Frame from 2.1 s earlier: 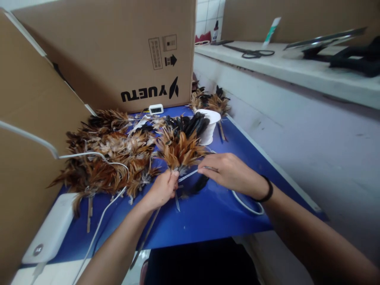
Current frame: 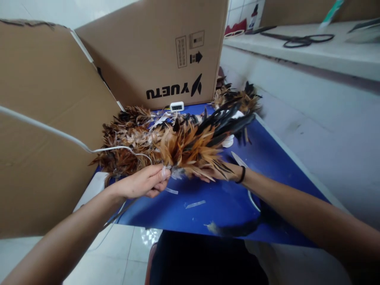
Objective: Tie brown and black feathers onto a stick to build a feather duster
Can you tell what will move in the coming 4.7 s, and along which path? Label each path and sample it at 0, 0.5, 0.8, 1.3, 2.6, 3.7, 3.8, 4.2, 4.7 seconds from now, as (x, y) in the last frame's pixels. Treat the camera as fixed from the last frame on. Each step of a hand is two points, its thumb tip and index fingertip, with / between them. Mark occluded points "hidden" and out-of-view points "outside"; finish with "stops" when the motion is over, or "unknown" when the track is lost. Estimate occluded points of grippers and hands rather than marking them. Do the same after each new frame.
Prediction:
brown and black feather duster on a stick: (190, 150) (182, 141) (185, 139) (192, 142) (197, 144) (196, 142) (195, 141) (196, 140) (193, 141)
length of thin white ribbon: (176, 172) (181, 163) (182, 163) (188, 162) (191, 164) stops
left hand: (171, 171)/(162, 184) (170, 160)/(160, 174) (173, 157)/(171, 167) (187, 160)/(180, 170) (183, 169)/(185, 169) (188, 166)/(193, 167) (186, 166)/(193, 165) (187, 165)/(189, 171) (183, 161)/(183, 166)
right hand: (195, 174)/(194, 177) (191, 166)/(188, 172) (189, 168)/(185, 172) (192, 164)/(190, 168) (193, 165)/(195, 170) (193, 166)/(198, 168) (193, 165)/(198, 168) (194, 165)/(204, 168) (196, 166)/(200, 169)

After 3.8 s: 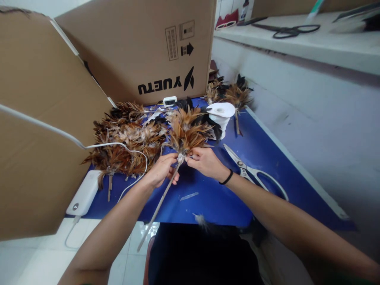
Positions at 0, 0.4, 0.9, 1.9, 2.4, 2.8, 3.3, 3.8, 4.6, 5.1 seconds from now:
brown and black feather duster on a stick: (186, 135) (187, 134) (184, 135) (190, 142) (191, 143) (192, 142) (186, 143) stops
length of thin white ribbon: (181, 158) (182, 159) (182, 160) hidden hidden hidden (188, 162) stops
left hand: (178, 161)/(185, 159) (179, 160)/(182, 165) (176, 156)/(176, 161) (176, 156)/(180, 155) (179, 157)/(180, 158) (183, 158)/(184, 162) (187, 163)/(189, 164) stops

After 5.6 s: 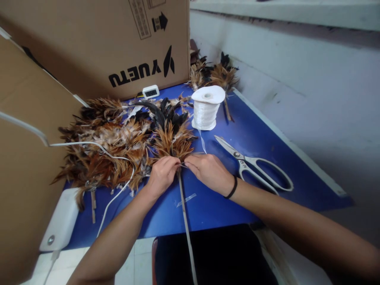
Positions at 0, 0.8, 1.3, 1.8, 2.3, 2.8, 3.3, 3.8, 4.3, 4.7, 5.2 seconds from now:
brown and black feather duster on a stick: (173, 143) (171, 143) (172, 141) (172, 140) (172, 138) stops
length of thin white ribbon: (182, 165) (177, 165) (178, 164) (177, 162) (176, 160) stops
left hand: (178, 165)/(181, 165) (175, 164)/(174, 164) (174, 166)/(174, 166) (175, 166)/(176, 168) (171, 167)/(176, 166) stops
right hand: (187, 164)/(184, 167) (180, 167)/(184, 173) (182, 160)/(175, 163) (180, 159)/(175, 161) (178, 157)/(173, 158) (178, 156)/(172, 156) stops

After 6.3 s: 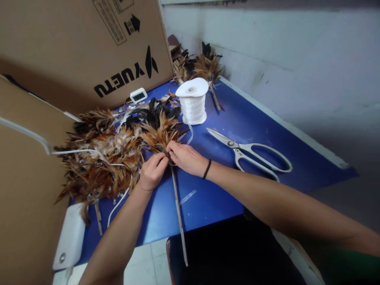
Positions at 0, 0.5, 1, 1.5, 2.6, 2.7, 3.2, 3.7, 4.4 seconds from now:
left hand: (165, 163)/(170, 159) (166, 163)/(170, 158) (167, 162)/(170, 158) (165, 163)/(170, 158) (166, 157)/(169, 153) (166, 156)/(169, 152) (166, 155)/(169, 153) (166, 156)/(168, 153) (165, 158)/(169, 153)

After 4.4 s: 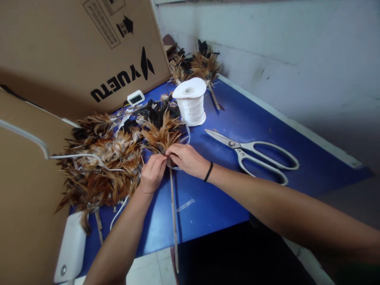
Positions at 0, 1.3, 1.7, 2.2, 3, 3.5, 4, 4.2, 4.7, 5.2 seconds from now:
length of thin white ribbon: (173, 166) (172, 165) (173, 165) (170, 163) (170, 162) (170, 163) (170, 163) (170, 163) (170, 161) (169, 159)

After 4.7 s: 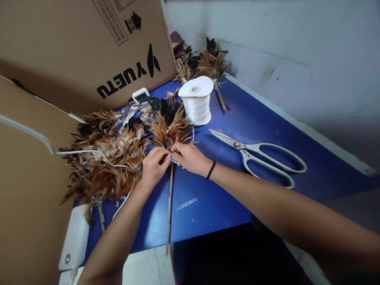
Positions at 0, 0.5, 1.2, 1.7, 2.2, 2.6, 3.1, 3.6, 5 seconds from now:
left hand: (169, 156)/(171, 155) (170, 155)/(171, 155) (170, 158)/(173, 155) (172, 162)/(176, 161) (173, 152)/(171, 153) (175, 154)/(175, 154) (175, 153)/(174, 154) (174, 150)/(171, 151) (171, 156)/(175, 154)
right hand: (174, 154)/(171, 155) (173, 151)/(170, 154) (177, 151)/(178, 155) (177, 151)/(176, 155) (179, 149)/(180, 152) (176, 152)/(175, 156) (178, 147)/(172, 148) (177, 150)/(176, 155) (175, 147)/(169, 149)

